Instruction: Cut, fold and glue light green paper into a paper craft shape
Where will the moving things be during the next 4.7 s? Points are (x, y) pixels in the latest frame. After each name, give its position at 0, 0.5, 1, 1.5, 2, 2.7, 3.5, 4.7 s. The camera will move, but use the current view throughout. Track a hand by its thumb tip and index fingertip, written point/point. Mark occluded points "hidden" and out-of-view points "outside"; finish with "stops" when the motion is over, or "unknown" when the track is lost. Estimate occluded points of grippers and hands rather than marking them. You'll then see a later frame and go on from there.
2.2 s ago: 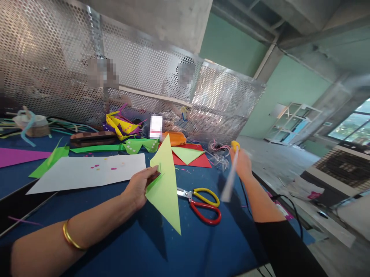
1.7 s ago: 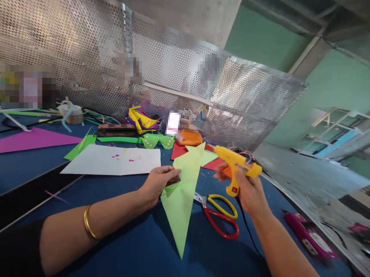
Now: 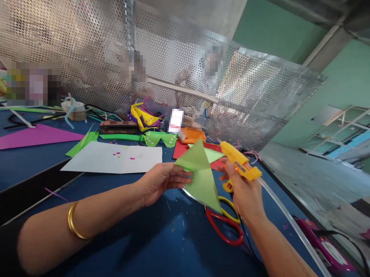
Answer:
light green notched folded paper: (201, 173) (193, 159) (196, 163) (197, 164) (197, 163) (195, 163) (194, 163) (196, 159)
yellow hot glue gun: (238, 163) (240, 186) (222, 183) stops
left hand: (186, 168)/(189, 170) (184, 157)/(186, 158) (187, 162)/(190, 158) (187, 163)/(190, 159) (187, 162)/(190, 160) (188, 163)/(189, 166) (188, 161)/(190, 161) (186, 160)/(188, 163)
right hand: (225, 163)/(223, 161) (237, 194)/(225, 191) (211, 189)/(213, 192) (212, 190)/(215, 193) (211, 189)/(215, 188) (210, 188)/(214, 189) (209, 187)/(214, 188) (207, 189)/(210, 189)

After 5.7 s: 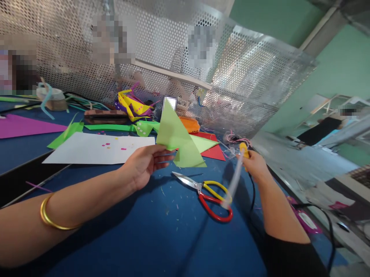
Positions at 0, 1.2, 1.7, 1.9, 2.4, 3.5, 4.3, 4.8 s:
light green notched folded paper: (178, 140) (194, 153) (194, 162) (194, 165) (197, 173) (193, 176) stops
yellow hot glue gun: (244, 150) (239, 156) stops
left hand: (169, 147)/(171, 147) (181, 155)/(186, 159) (185, 160)/(186, 163) (185, 162)/(183, 168) (185, 163)/(184, 170) (186, 167)/(184, 168) (184, 168)/(182, 165) (184, 167)/(181, 163)
right hand: (235, 155)/(240, 156) (195, 157)/(198, 151) (192, 164)/(195, 160) (189, 168)/(192, 159) (187, 170)/(189, 165) (182, 173)/(184, 166) (181, 174)/(184, 169) (181, 175)/(184, 169)

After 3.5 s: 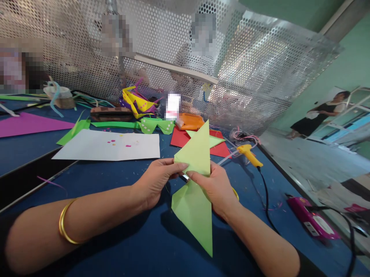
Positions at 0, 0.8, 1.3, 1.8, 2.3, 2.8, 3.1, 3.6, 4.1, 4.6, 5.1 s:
left hand: (190, 165)/(189, 165) (189, 166)/(187, 162) (189, 165)/(186, 161) (189, 163)/(187, 163) (190, 166)/(188, 163) (188, 160)/(181, 171) (189, 160)/(186, 169) stops

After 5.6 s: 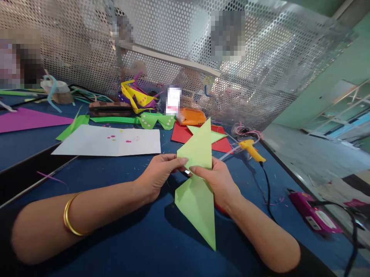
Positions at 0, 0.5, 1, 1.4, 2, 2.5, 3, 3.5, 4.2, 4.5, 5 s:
light green notched folded paper: (200, 170) (199, 171) (199, 172) (203, 170) (202, 170) (199, 168) (201, 169) (199, 169) (192, 144) (184, 137) (180, 142)
left hand: (189, 160)/(187, 166) (190, 161)/(190, 164) (192, 160)/(190, 164) (187, 152)/(183, 162) (188, 155)/(182, 164) (186, 153)/(180, 162) (192, 158)/(186, 165) (187, 155)/(184, 167) (187, 153)/(184, 159) (189, 157)/(184, 160) (186, 154)/(182, 155)
right hand: (189, 167)/(190, 160) (188, 169)/(190, 162) (187, 170)/(189, 162) (191, 167)/(193, 160) (191, 166)/(193, 159) (191, 166)/(192, 159) (191, 166)/(192, 159) (190, 167)/(192, 160) (200, 156)/(199, 155) (206, 156)/(205, 156) (250, 155)/(251, 151)

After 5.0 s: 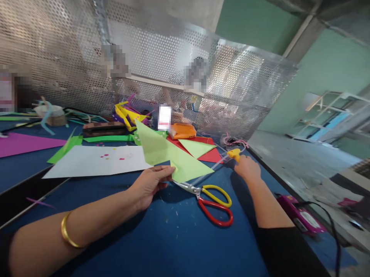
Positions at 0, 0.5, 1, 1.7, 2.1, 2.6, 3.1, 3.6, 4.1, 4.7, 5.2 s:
light green notched folded paper: (172, 156) (170, 154) (167, 149) (167, 156) (169, 156) (164, 150) (167, 152) stops
yellow hot glue gun: (235, 155) (230, 154) (222, 153) (223, 152) (252, 147) (203, 172) (197, 172) stops
left hand: (177, 167)/(174, 169) (175, 165)/(171, 168) (173, 161)/(170, 163) (173, 165)/(172, 167) (170, 164)/(170, 164) (166, 159)/(168, 158) (167, 160)/(169, 159) stops

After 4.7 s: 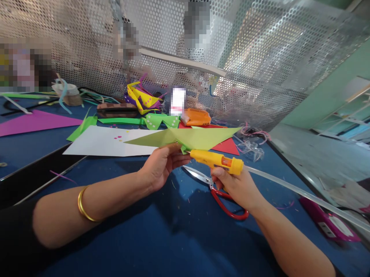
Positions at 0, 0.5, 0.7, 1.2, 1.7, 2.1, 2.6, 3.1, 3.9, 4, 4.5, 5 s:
yellow hot glue gun: (217, 161) (217, 161) (217, 160) (216, 161) (216, 163) (215, 163) (215, 163) (274, 137) (264, 146) stops
left hand: (181, 147)/(183, 146) (182, 148)/(183, 146) (181, 148)/(183, 147) (181, 147)/(182, 146) (181, 147)/(181, 144) (181, 147)/(182, 145) (179, 147)/(181, 145) (179, 147)/(181, 146) (181, 145)/(182, 147) (183, 145)/(183, 148) (192, 150)/(191, 152) (193, 152)/(190, 153)
right hand: (209, 167)/(205, 172) (209, 167)/(203, 169) (209, 168)/(204, 171) (207, 168)/(208, 177) (206, 169)/(214, 181) (207, 170)/(214, 180) (208, 171)/(213, 180) (263, 135)/(256, 142) (236, 146)/(236, 141) (219, 156)/(214, 149) (206, 153)/(206, 159) (198, 158)/(198, 158)

